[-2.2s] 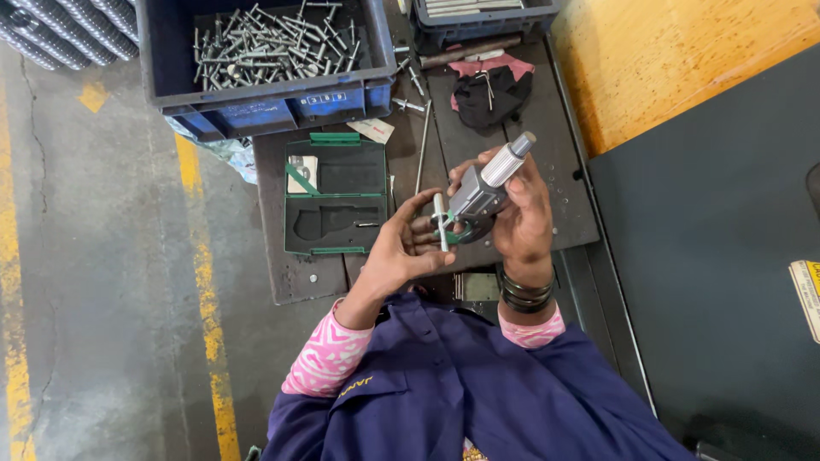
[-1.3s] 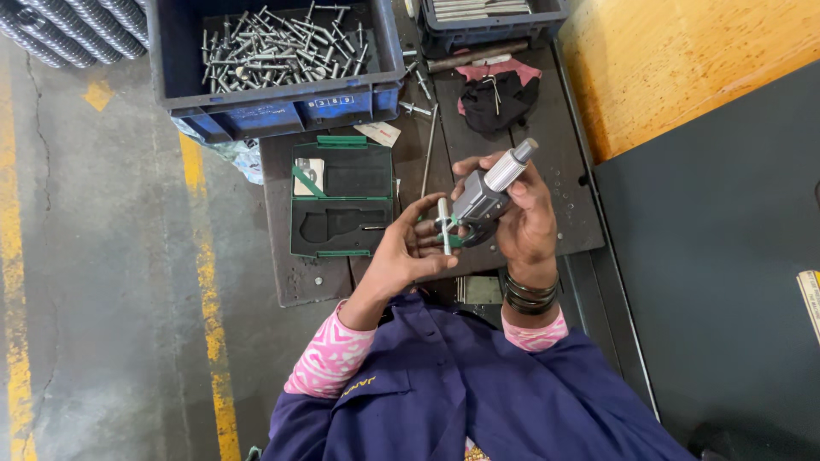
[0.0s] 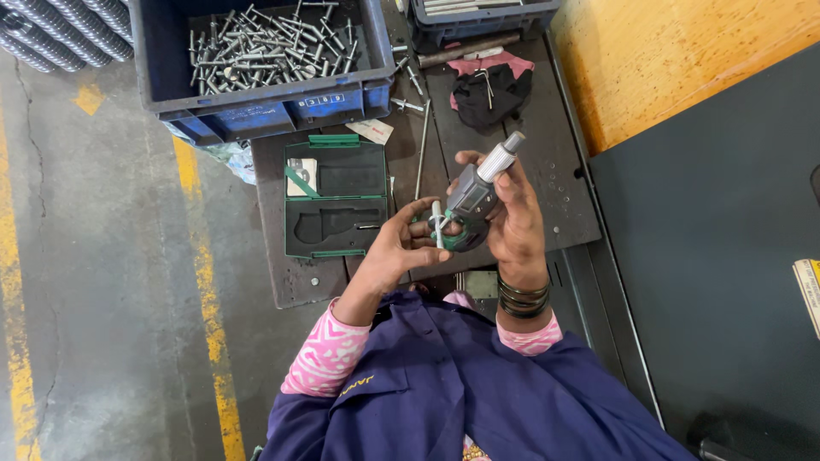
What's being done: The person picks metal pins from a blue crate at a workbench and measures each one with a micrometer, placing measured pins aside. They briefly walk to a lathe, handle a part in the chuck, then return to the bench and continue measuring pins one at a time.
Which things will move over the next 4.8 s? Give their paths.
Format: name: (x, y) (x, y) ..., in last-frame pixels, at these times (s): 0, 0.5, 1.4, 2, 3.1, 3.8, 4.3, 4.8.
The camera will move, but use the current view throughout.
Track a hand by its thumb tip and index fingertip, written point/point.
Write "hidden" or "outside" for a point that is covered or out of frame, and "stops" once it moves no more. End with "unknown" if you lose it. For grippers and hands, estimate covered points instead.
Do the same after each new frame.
left hand: (443, 255)/(438, 200) (443, 253)/(433, 187) stops
right hand: (508, 177)/(482, 157) (520, 183)/(493, 163) (520, 185)/(489, 163) (524, 187)/(497, 151) (515, 186)/(494, 157) (521, 180)/(491, 158) stops

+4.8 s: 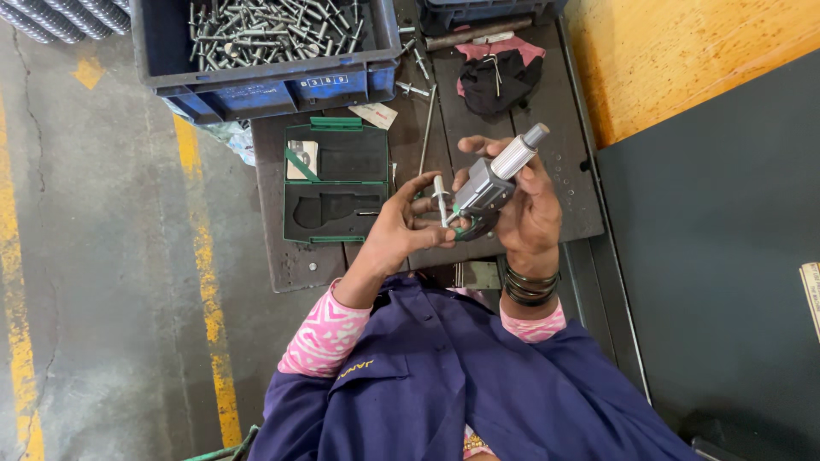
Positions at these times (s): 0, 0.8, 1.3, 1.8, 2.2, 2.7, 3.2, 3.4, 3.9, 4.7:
grey digital micrometer: (488, 184) (487, 186) (485, 187) (484, 194) (481, 191) (476, 190) (477, 190) (476, 191) (478, 192) (479, 200)
metal pin with collar: (441, 201) (441, 202) (439, 207) (438, 212) (434, 210) (427, 209) (427, 209) (427, 208) (428, 209) (433, 220)
left hand: (448, 233)/(437, 174) (447, 235)/(435, 175) (445, 236)/(437, 184) (444, 243)/(437, 188) (440, 239)/(433, 190) (432, 228)/(425, 195) (433, 230)/(424, 193) (434, 231)/(425, 192) (434, 231)/(426, 191) (439, 251)/(435, 195)
right hand: (528, 167)/(496, 149) (527, 175)/(499, 148) (523, 165)/(489, 153) (519, 181)/(494, 160) (519, 175)/(490, 160) (509, 173)/(485, 166) (511, 174)/(479, 167) (513, 175)/(479, 168) (515, 176)/(481, 167) (518, 186)/(492, 169)

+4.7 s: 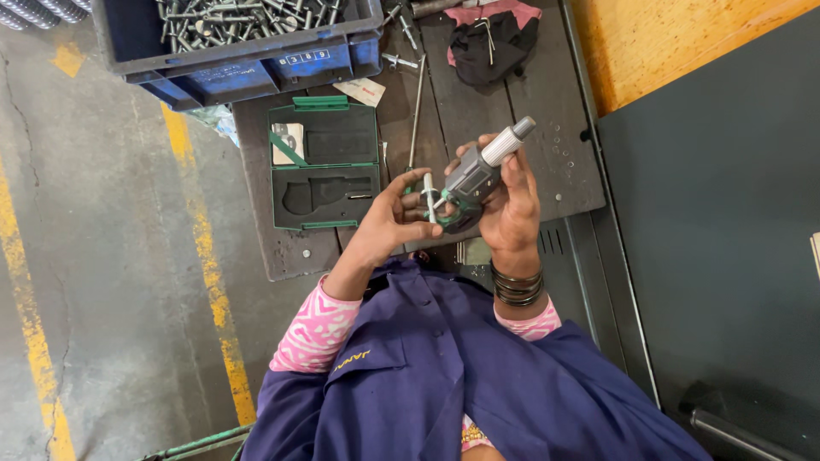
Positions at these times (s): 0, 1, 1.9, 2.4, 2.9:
right hand: (515, 160)/(488, 142) (509, 159)/(490, 130) stops

